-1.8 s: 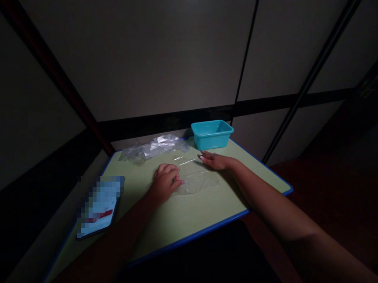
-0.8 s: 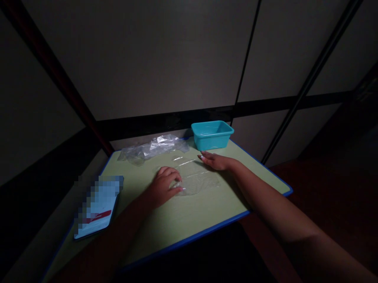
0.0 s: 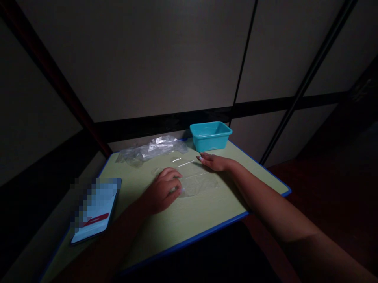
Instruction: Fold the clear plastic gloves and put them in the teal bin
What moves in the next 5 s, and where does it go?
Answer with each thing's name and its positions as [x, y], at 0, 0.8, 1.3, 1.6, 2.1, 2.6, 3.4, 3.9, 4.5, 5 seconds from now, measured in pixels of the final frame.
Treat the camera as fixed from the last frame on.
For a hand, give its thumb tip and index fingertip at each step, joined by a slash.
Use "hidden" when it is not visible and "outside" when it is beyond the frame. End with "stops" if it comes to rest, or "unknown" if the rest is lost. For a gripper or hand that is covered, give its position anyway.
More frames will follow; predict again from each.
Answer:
clear plastic glove: [186, 177] [187, 178] [188, 178] [189, 177] [187, 178] [185, 180] [188, 186] stops
left hand: [180, 189]/[181, 191] [188, 190]/[189, 173] [190, 196]/[189, 176] [191, 192]/[188, 172] [187, 191]/[183, 172] [181, 188]/[176, 168] [184, 193]/[181, 175] [180, 180]/[181, 171] stops
right hand: [199, 160]/[197, 157] [199, 160]/[197, 157] [198, 161]/[196, 156] [198, 161]/[197, 156] [198, 163]/[197, 155] [198, 166]/[197, 154] [193, 162]/[195, 160] [188, 169]/[189, 163] [189, 169]/[188, 168] [186, 170]/[182, 166]

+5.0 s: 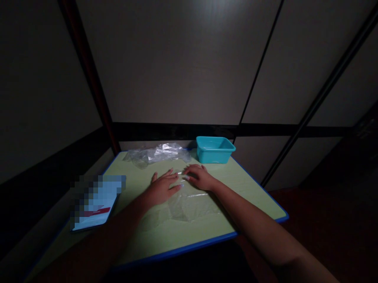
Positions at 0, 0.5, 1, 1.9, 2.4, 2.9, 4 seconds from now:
left hand: [180, 186]/[182, 178] [182, 190]/[181, 176] [182, 189]/[183, 176] [181, 187]/[184, 179] [181, 191]/[185, 180] [181, 192]/[186, 181] [181, 197]/[186, 198]

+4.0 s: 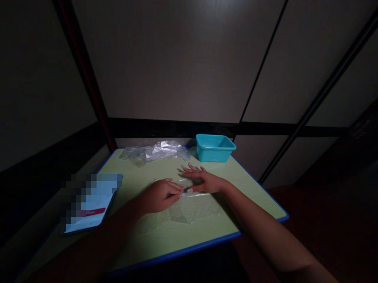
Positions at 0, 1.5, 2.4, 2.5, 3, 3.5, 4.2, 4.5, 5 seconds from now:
left hand: [181, 196]/[186, 198] [179, 190]/[181, 175] [180, 193]/[186, 180] [181, 198]/[187, 182] [181, 204]/[187, 186] [181, 201]/[186, 183] [172, 174]/[173, 161] [161, 173]/[155, 174] [169, 181]/[164, 183]
right hand: [190, 193]/[181, 174] [189, 204]/[183, 175] [201, 178]/[201, 166] [202, 178]/[204, 165] [200, 174]/[216, 165] [205, 171]/[218, 164] unknown

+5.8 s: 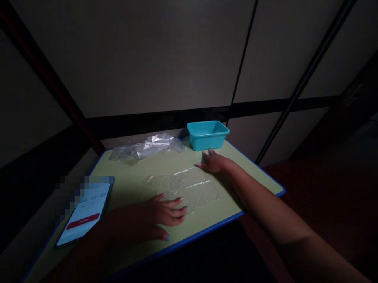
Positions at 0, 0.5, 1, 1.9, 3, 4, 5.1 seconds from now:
clear plastic glove: [182, 192] [184, 189] [182, 187] [182, 185] [186, 184] [182, 184] [184, 179]
left hand: [170, 241]/[191, 221] [172, 235]/[191, 212] [172, 212]/[188, 197] [173, 198]/[185, 184] [174, 186]/[184, 181] [169, 181]/[168, 192] [173, 180]/[171, 186]
right hand: [196, 166]/[204, 152] [197, 165]/[204, 152] [195, 163]/[195, 156] [188, 191]/[185, 186] [184, 180]/[186, 178] [188, 178]/[189, 179] [200, 175]/[201, 173]

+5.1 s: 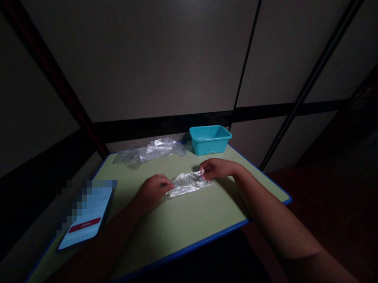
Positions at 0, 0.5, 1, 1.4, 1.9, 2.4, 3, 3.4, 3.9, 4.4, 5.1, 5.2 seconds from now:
left hand: [173, 185]/[171, 191] [173, 184]/[171, 188] [171, 185]/[168, 189] [169, 181]/[168, 184] [169, 178]/[168, 183] [167, 178]/[166, 182] [183, 192]/[185, 177] [183, 196]/[185, 180] [184, 199]/[184, 182] [185, 202]/[189, 186] [186, 211]/[190, 188] [186, 211]/[190, 188]
right hand: [200, 180]/[202, 178] [201, 174]/[203, 175] [201, 170]/[201, 171] [200, 169]/[201, 170] [200, 169]/[201, 169] [201, 169]/[202, 168] [201, 168]/[201, 165] [197, 160]/[197, 153] [185, 178]/[180, 164] [198, 187]/[189, 166] [203, 187]/[192, 164] [205, 186]/[195, 163]

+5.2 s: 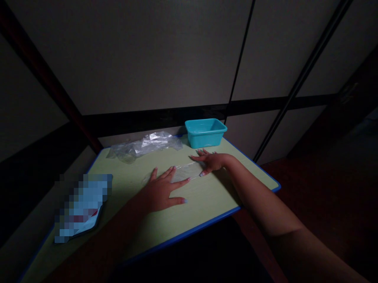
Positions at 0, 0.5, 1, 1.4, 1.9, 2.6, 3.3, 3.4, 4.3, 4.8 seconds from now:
clear plastic glove: [182, 173] [180, 173] [176, 176] [174, 174] [174, 171] [172, 170] [174, 170] [174, 169] [159, 176] [159, 177]
left hand: [184, 201]/[187, 180] [185, 202]/[188, 180] [181, 191]/[182, 176] [166, 175]/[158, 171] [164, 184]/[162, 183] [154, 177]/[148, 179] [157, 177]/[156, 175] [156, 176]/[155, 175] [197, 199]/[189, 165] [189, 188]/[184, 165]
right hand: [202, 178]/[192, 156] [192, 178]/[183, 156] [179, 174]/[173, 162] [182, 171]/[178, 160] unknown

